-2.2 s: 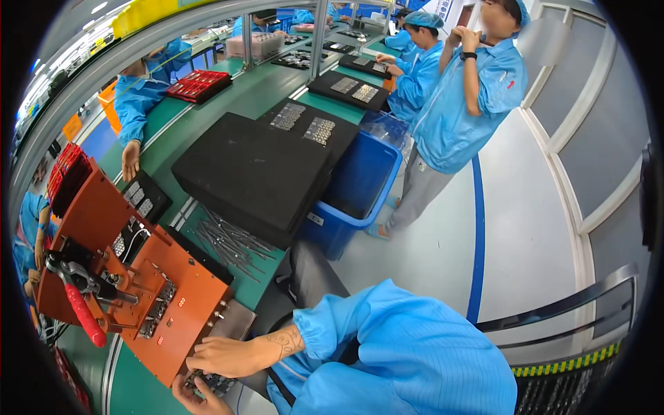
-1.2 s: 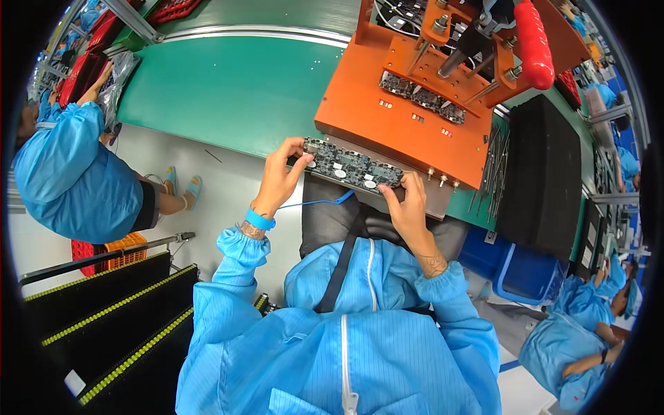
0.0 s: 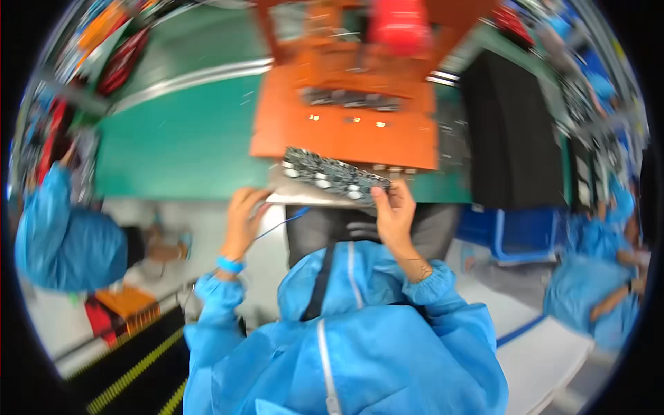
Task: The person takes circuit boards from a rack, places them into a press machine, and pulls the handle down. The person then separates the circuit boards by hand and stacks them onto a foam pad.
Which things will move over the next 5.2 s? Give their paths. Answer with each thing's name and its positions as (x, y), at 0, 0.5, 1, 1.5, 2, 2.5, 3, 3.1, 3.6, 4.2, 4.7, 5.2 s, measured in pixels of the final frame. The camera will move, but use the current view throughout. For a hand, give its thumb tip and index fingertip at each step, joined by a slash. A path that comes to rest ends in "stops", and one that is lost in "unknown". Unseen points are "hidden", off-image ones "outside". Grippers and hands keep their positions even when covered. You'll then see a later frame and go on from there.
circuit board panel: (336, 176) (548, 195) (512, 87) hidden hidden hidden (527, 94) stops
circuit board panel: hidden hidden hidden outside (295, 414) (273, 350) (241, 288) (245, 274) (289, 217) (321, 234) (286, 233) (288, 235)
circuit board panel: hidden hidden hidden (289, 408) (288, 392) (252, 318) (311, 220) (340, 209) (402, 151) (403, 145) stops
red press handle: (399, 25) (399, 25) (399, 25) (399, 25) (399, 25) (399, 25) (399, 25) (399, 25) (399, 25) (399, 25) hidden outside
thin circuit board edge strip: (301, 203) (385, 238) hidden hidden hidden hidden hidden hidden hidden hidden hidden hidden
left hand: (268, 203)/(267, 191) (371, 242)/(372, 239) (408, 232)/(410, 221) (287, 260)/(284, 250) (309, 339)/(291, 323) (297, 333)/(290, 333) (229, 316)/(221, 262) (207, 277)/(219, 228) (265, 194)/(298, 205) (316, 264)/(309, 224) (278, 265)/(256, 238) (257, 227)/(256, 208)
right hand: (377, 189)/(380, 188) (532, 211)/(534, 205) (533, 133)/(530, 113) (277, 332)/(269, 335) (295, 375)/(292, 390) (298, 303)/(270, 315) (351, 187)/(316, 187) (390, 167)/(344, 174) (414, 121)/(427, 133) (419, 88)/(434, 65) unknown

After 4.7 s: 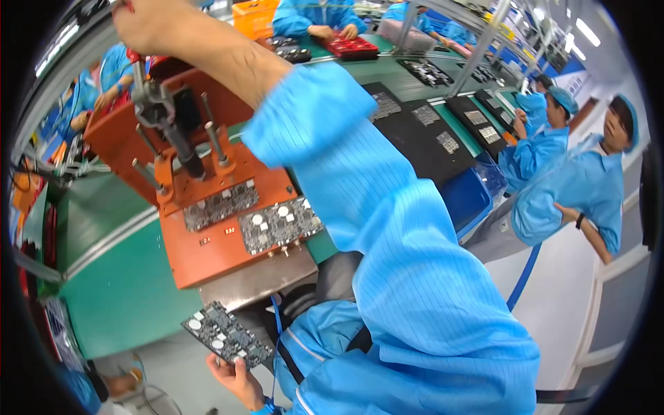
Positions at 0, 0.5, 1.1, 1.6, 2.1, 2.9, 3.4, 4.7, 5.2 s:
circuit board panel: (221, 204) (221, 204) (221, 204) (221, 204) (214, 208) (212, 293) (222, 299) (222, 305) (221, 299)
circuit board panel: (227, 336) (225, 337) (258, 288) (300, 346) (310, 291) (215, 218) (212, 214) stops
red press handle: (130, 26) (151, 57) (151, 57) (151, 57) (151, 57) hidden hidden hidden hidden
left hand: (242, 363)/(215, 350) (208, 340)/(202, 327) (151, 264)/(151, 254) (192, 232)/(183, 222) (190, 222)/(181, 214) (205, 327)/(196, 320) (212, 331)/(200, 323) (216, 337)/(208, 331) (214, 331)/(208, 327)
right hand: (121, 48)/(129, 41) (256, 341)/(213, 334) (292, 308)/(259, 284) (330, 329)/(319, 343) (340, 281)/(323, 301) (242, 223)/(222, 209) (232, 217)/(216, 206) stops

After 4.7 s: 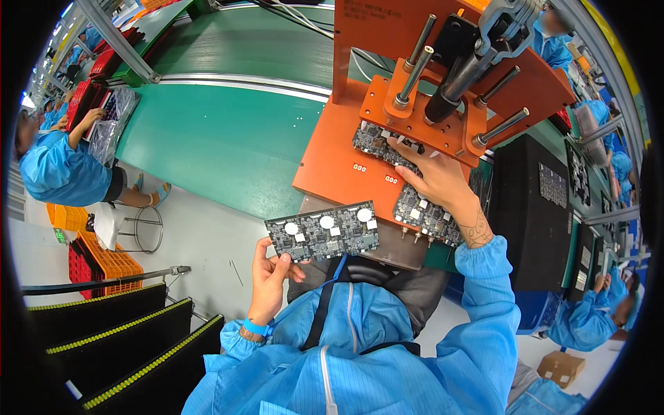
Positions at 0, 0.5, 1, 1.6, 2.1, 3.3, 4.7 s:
circuit board panel: (323, 232) (326, 226) (333, 229) (329, 232) (331, 233) (351, 251) (327, 228)
left hand: (287, 253)/(280, 239) (290, 247)/(285, 236) (297, 249)/(292, 236) (293, 253)/(288, 240) (296, 253)/(290, 239) (297, 227)/(302, 222) (293, 220)/(286, 215)

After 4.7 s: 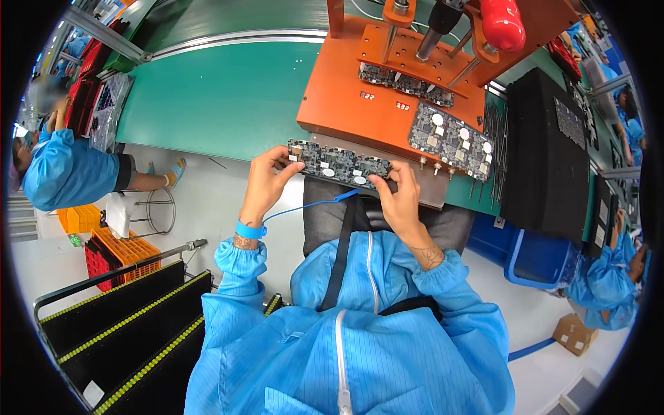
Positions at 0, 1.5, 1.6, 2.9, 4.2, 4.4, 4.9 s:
circuit board panel: (339, 165) (323, 196) (325, 196) (586, 203) stops
red press handle: (501, 21) (501, 21) (501, 21) (501, 21) (501, 21) (501, 21) outside
black foam pad: (555, 154) (555, 154) (555, 154) (550, 159) (586, 186) stops
left hand: (303, 164)/(295, 160) (295, 188)/(293, 174) (295, 188)/(295, 172) (533, 235)/(546, 187) (482, 235)/(491, 226) (416, 232)/(418, 224) (374, 209)/(370, 203)
right hand: (375, 175)/(389, 164) (367, 204)/(368, 202) (369, 206)/(370, 204) (575, 219)/(584, 213) (584, 230)/(582, 233) (578, 237)/(589, 232) unknown

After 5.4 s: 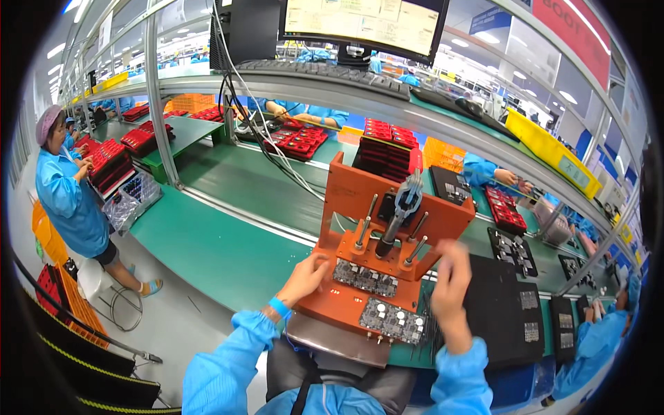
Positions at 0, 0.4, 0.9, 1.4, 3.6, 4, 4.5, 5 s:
circuit board panel: (365, 278) (364, 272) (285, 314) (315, 342) hidden (335, 350) stops
circuit board panel: (393, 321) (389, 314) (364, 289) (359, 276) stops
left hand: (330, 265)/(330, 260) (337, 261)/(335, 255) (255, 327)/(252, 320) (278, 347)/(283, 342) unknown
right hand: (433, 260)/(434, 246) (388, 333)/(394, 306) (367, 307)/(370, 281) (362, 289)/(364, 267) (361, 290)/(367, 270) (362, 290)/(366, 272) (363, 290)/(359, 268) (362, 290)/(359, 270)

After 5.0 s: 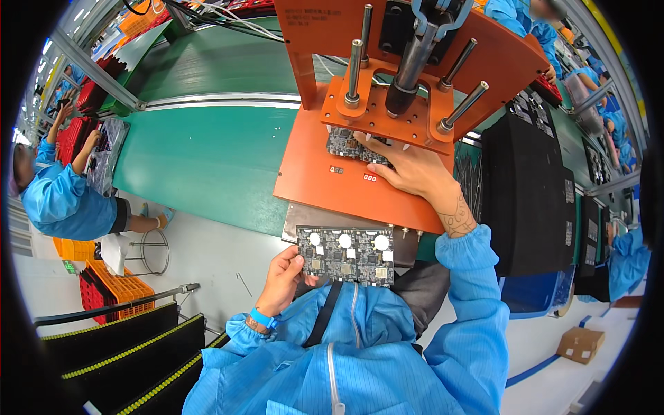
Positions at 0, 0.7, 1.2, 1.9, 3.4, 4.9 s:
circuit board panel: (345, 255) (349, 256) (348, 257) (354, 256) (293, 267) (291, 232)
red press handle: hidden hidden hidden hidden outside (302, 46)
left hand: (302, 255)/(312, 252) (303, 257)/(314, 253) (303, 258)/(314, 253) (306, 257)/(317, 251) (277, 239)/(280, 240) (255, 221)/(252, 213)
right hand: (374, 166)/(366, 137) (372, 165)/(366, 137) (376, 165)/(365, 137) (374, 167)/(363, 137) outside (326, 249)/(335, 238)

